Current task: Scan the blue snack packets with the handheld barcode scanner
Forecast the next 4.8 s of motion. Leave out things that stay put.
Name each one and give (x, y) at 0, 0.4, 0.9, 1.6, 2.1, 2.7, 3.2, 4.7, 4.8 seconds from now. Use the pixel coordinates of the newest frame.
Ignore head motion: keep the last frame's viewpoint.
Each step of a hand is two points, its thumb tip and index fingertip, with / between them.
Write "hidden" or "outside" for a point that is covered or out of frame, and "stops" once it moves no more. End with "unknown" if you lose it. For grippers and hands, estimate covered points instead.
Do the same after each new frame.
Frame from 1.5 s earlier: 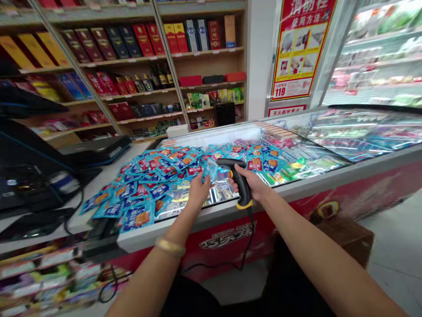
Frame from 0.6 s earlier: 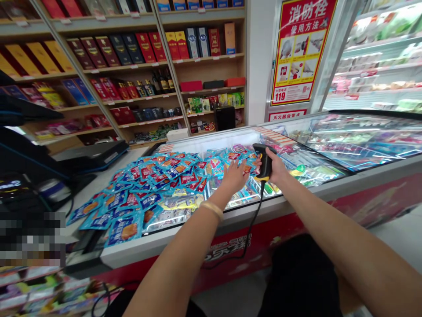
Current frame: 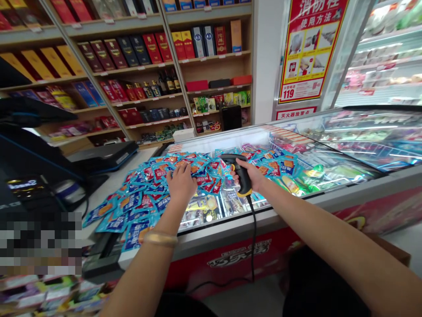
black and yellow barcode scanner: (241, 172) (243, 174) (241, 178) (241, 177) (280, 159) (279, 158) (245, 162) (247, 168) (254, 161)
blue snack packet: (183, 166) (193, 158) (203, 166) (203, 167) (257, 167) (257, 165) hidden hidden hidden
blue snack packet: hidden hidden hidden hidden hidden hidden (183, 162) (207, 158) (217, 158)
left hand: (191, 177)/(191, 165) (189, 167)/(191, 160) (200, 171)/(203, 170) (199, 171)/(202, 169) (257, 170)/(253, 164) (213, 160)/(210, 151) (190, 166)/(190, 162) (205, 159)/(207, 157) (215, 161)/(215, 156)
right hand: (235, 161)/(233, 168) (236, 161)/(234, 168) (232, 164)/(230, 173) (232, 164)/(231, 172) (277, 148)/(273, 153) (277, 145)/(273, 152) (238, 152)/(236, 158) (238, 155)/(237, 163) (247, 149)/(245, 156)

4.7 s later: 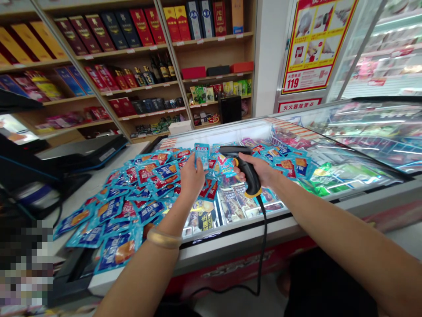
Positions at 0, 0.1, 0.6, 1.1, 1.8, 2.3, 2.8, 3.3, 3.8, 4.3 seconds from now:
black and yellow barcode scanner: (247, 169) (256, 160) (281, 148) (262, 157) (242, 167) (241, 171) (241, 171) (253, 160) (287, 149) (263, 155)
blue snack packet: (202, 155) (214, 156) (249, 163) hidden hidden hidden hidden hidden hidden hidden
blue snack packet: hidden hidden hidden hidden (184, 146) (204, 154) (207, 157) (220, 154) (252, 157) hidden
left hand: (199, 157)/(202, 154) (211, 160)/(210, 153) (264, 170)/(255, 157) (203, 167)/(197, 152) (181, 145)/(187, 146) (203, 162)/(206, 158) (204, 163)/(208, 163) (215, 160)/(216, 149) (268, 165)/(262, 153) (212, 161)/(202, 147)
right hand: (237, 153)/(236, 163) (248, 146)/(246, 155) (279, 133)/(275, 142) (257, 142)/(255, 150) (233, 153)/(231, 162) (229, 156)/(228, 166) (228, 156)/(228, 167) (245, 145)/(244, 155) (285, 135)/(281, 141) (258, 140)/(255, 148)

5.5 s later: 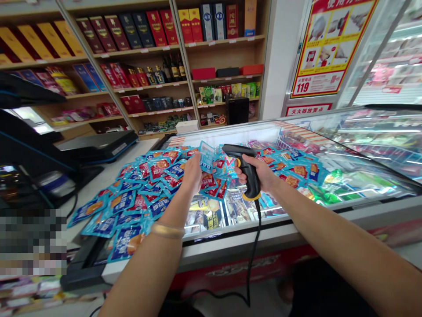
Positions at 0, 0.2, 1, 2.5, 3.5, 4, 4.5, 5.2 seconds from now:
black and yellow barcode scanner: (249, 170) (247, 171) (269, 159) (242, 166) (245, 166) (245, 167) (241, 175) (248, 167)
blue snack packet: (206, 156) (211, 156) (229, 155) hidden hidden hidden hidden hidden
blue snack packet: hidden hidden hidden hidden (192, 171) (196, 166) (200, 161) (214, 160)
right hand: (240, 156)/(238, 165) (238, 157)/(236, 167) (263, 145)/(259, 153) (235, 154)/(233, 161) (239, 154)/(237, 161) (238, 154)/(236, 161) (232, 162)/(229, 171) (242, 153)/(239, 162)

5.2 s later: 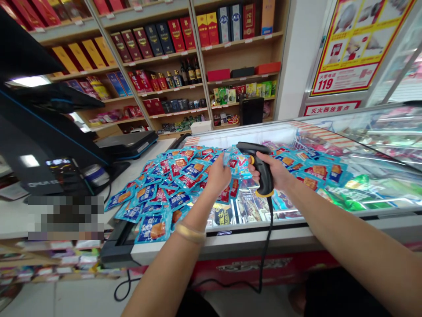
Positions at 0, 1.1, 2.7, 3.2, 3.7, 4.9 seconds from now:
black and yellow barcode scanner: (262, 166) (278, 153) (259, 166) (299, 152) (308, 150) (255, 166)
blue snack packet: hidden hidden hidden (265, 160) (278, 161) hidden
left hand: (228, 167)/(233, 156) (231, 161)/(220, 149) unknown
right hand: (256, 153)/(252, 162) (274, 139)/(271, 147) (252, 151)/(250, 159) (296, 138)/(291, 144) (306, 137)/(301, 143) (248, 153)/(247, 161)

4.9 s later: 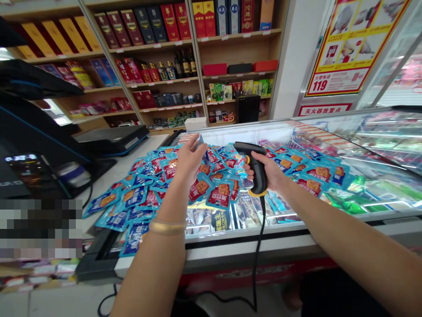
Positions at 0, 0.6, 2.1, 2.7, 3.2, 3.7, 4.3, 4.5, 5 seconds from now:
black and yellow barcode scanner: (256, 166) (256, 169) (313, 154) (288, 160) (258, 167) (264, 170) (264, 172) (272, 163) (308, 153)
blue snack packet: (201, 148) (216, 156) (270, 158) hidden hidden hidden hidden hidden hidden
blue and red snack packet: hidden (208, 221) (208, 221) (208, 221) (205, 170) (229, 157) (227, 158) (240, 155) (278, 158)
left hand: (206, 144)/(201, 134) (213, 148)/(224, 148) (288, 164)/(280, 154) (213, 219)/(207, 190) (199, 164)/(205, 162) (224, 151)/(227, 153) (224, 151)/(225, 154) (239, 150)/(238, 147) (287, 162)/(280, 151)
right hand: (249, 153)/(248, 161) (248, 154)/(247, 163) (313, 139)/(309, 148) (282, 146)/(279, 154) (251, 153)/(250, 162) (256, 155)/(252, 164) (254, 157)/(253, 166) (265, 147)/(262, 157) (308, 138)/(302, 146)

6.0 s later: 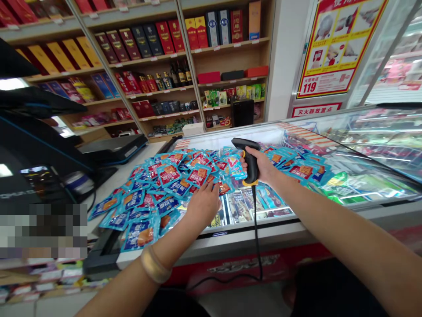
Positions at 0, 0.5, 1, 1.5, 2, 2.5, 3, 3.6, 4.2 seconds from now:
black and yellow barcode scanner: (250, 160) (255, 162) (251, 170) (250, 173) (251, 172) (290, 152) (292, 150) (257, 163) (255, 166)
blue and red snack packet: (211, 188) (208, 159) (217, 164) (216, 163) (216, 163) (259, 159) (263, 159) hidden hidden
blue and red snack packet: (224, 187) (224, 187) (224, 187) (224, 187) (224, 187) (224, 187) (224, 187) (223, 186) (212, 159)
left hand: (217, 198)/(220, 185) (206, 155)/(211, 149) (220, 167)/(220, 164) (217, 166)/(219, 168) (216, 167)/(220, 168) (260, 161)/(263, 152) (265, 173)/(261, 150) (232, 198)/(225, 184) (205, 147)/(218, 154)
right hand: (244, 148)/(243, 154) (250, 149)/(249, 157) (242, 156)/(240, 164) (240, 160)/(239, 169) (240, 159)/(239, 168) (288, 137)/(286, 145) (291, 135)/(287, 144) (249, 150)/(247, 156) (248, 153)/(246, 161)

